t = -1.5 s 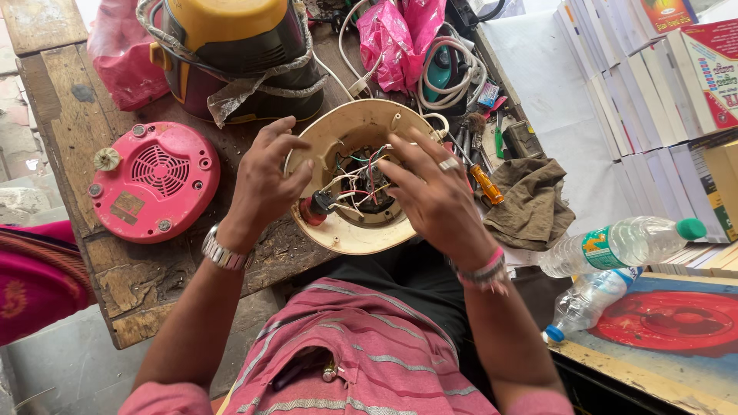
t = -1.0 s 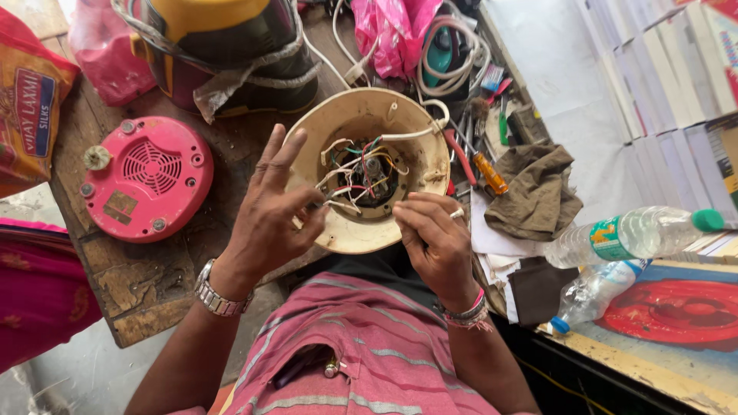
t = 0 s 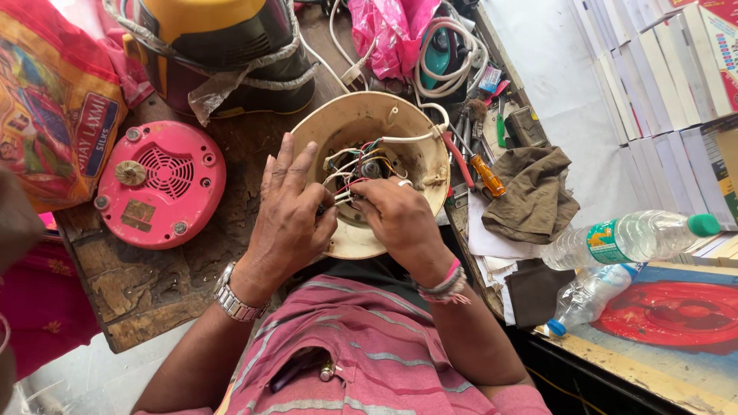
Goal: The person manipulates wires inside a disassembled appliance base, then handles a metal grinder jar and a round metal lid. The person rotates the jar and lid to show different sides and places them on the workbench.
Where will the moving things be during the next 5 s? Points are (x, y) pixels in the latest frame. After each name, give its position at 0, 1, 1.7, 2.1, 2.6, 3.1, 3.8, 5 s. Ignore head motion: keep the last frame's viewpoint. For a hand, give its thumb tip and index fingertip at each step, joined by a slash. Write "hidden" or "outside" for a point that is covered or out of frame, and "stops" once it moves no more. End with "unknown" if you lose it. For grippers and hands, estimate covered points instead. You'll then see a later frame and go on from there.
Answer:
right hand: (357, 204)/(352, 189) (412, 200)/(411, 198) (436, 195)/(441, 186) (436, 192)/(441, 185) (438, 192)/(441, 185) (440, 194)/(444, 185) (361, 258)/(360, 237) (355, 254)/(369, 243)

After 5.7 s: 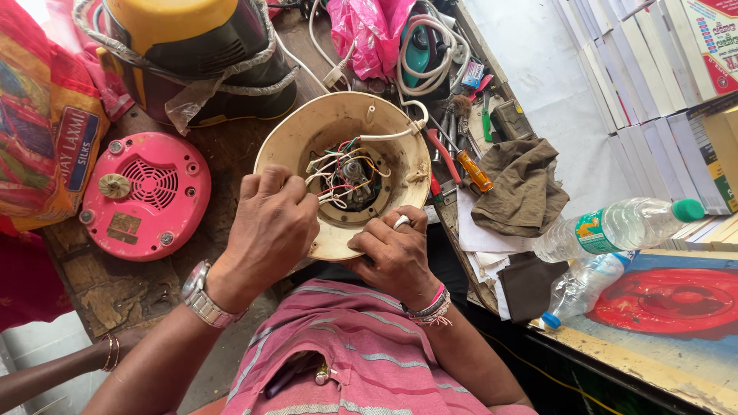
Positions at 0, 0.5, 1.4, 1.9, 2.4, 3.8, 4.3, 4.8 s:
left hand: (311, 218)/(304, 210) (315, 216)/(306, 213) (318, 215)/(313, 214) (297, 203)/(289, 202) (281, 190)/(274, 160) (281, 195)/(294, 155) stops
right hand: (344, 256)/(356, 246) (347, 263)/(357, 249) (345, 261)/(362, 246) (466, 203)/(474, 194) (373, 226)/(369, 213) (345, 206)/(338, 191) (339, 219)/(334, 213) (334, 219)/(336, 210)

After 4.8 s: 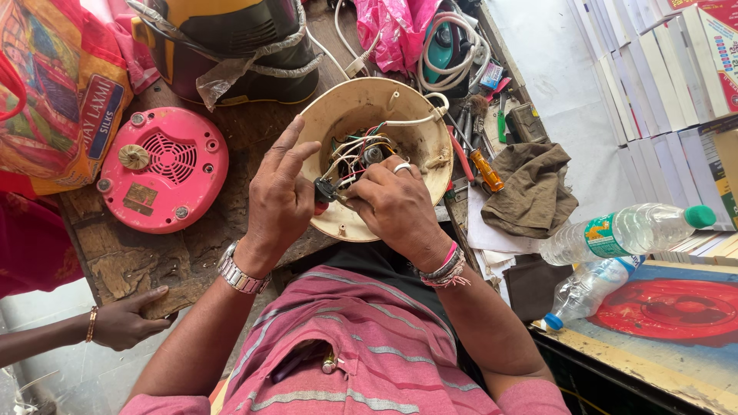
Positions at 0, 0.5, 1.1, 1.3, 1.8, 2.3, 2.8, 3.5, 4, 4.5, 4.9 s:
left hand: (298, 175)/(314, 144) (329, 210)/(335, 190) (329, 205)/(341, 187) (328, 210)/(342, 190) (332, 212)/(344, 190) (326, 202)/(331, 190) (332, 199)/(332, 193) (298, 180)/(318, 152) (300, 180)/(321, 153) stops
right hand: (349, 205)/(350, 197) (352, 201)/(357, 193) (360, 196)/(358, 190) (362, 195)/(358, 190) (362, 195)/(360, 191) (357, 194)/(353, 191) (360, 190)/(357, 188) (344, 198)/(337, 190) (334, 199)/(345, 195) (347, 207)/(347, 192) (346, 203)/(347, 194)

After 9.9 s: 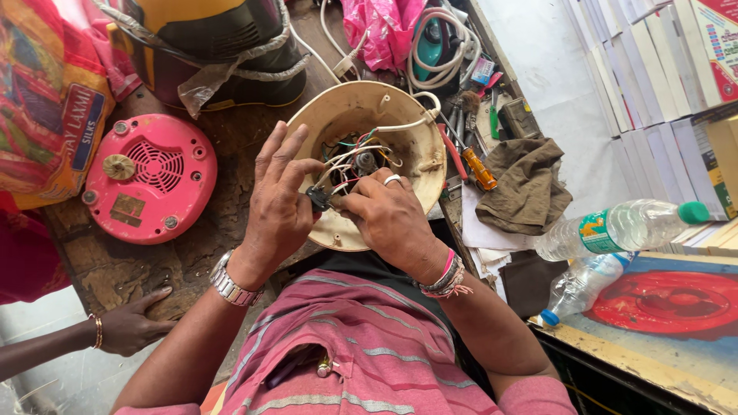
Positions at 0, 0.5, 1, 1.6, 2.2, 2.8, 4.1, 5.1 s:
left hand: (293, 193)/(319, 167) (296, 192)/(321, 165) (316, 179)/(335, 163) (292, 176)/(318, 152) (294, 174)/(310, 148) (303, 167)/(311, 145) (292, 160)/(296, 134) (298, 168)/(313, 156)
right hand: (349, 214)/(334, 205) (348, 209)/(336, 204) (366, 209)/(357, 206) (403, 190)/(400, 182) (402, 200)/(401, 192) (407, 178)/(389, 165) (371, 168)/(370, 154) (353, 186)/(336, 169)

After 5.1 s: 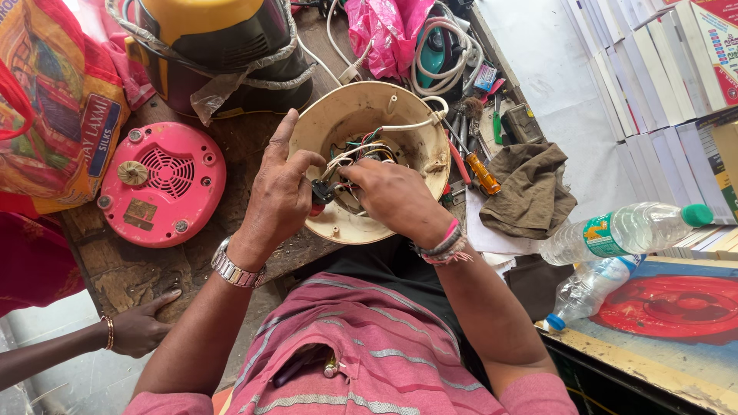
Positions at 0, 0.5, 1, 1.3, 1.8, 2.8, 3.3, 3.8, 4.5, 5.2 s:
left hand: (304, 174)/(319, 162) (307, 178)/(319, 172) (325, 179)/(322, 172) (328, 170)/(327, 171) (330, 173)/(329, 166) (348, 175)/(341, 171) (353, 162)/(337, 169) (336, 154)/(321, 157) (330, 181)/(328, 173) (334, 177)/(331, 170)
right hand: (358, 191)/(341, 174) (348, 193)/(346, 183) (376, 201)/(378, 194) (370, 210)/(376, 204) (367, 206)/(374, 200) (369, 200)/(376, 195) (368, 198)/(374, 193) (369, 195)/(375, 194) (357, 174)/(345, 162) (349, 179)/(343, 167)

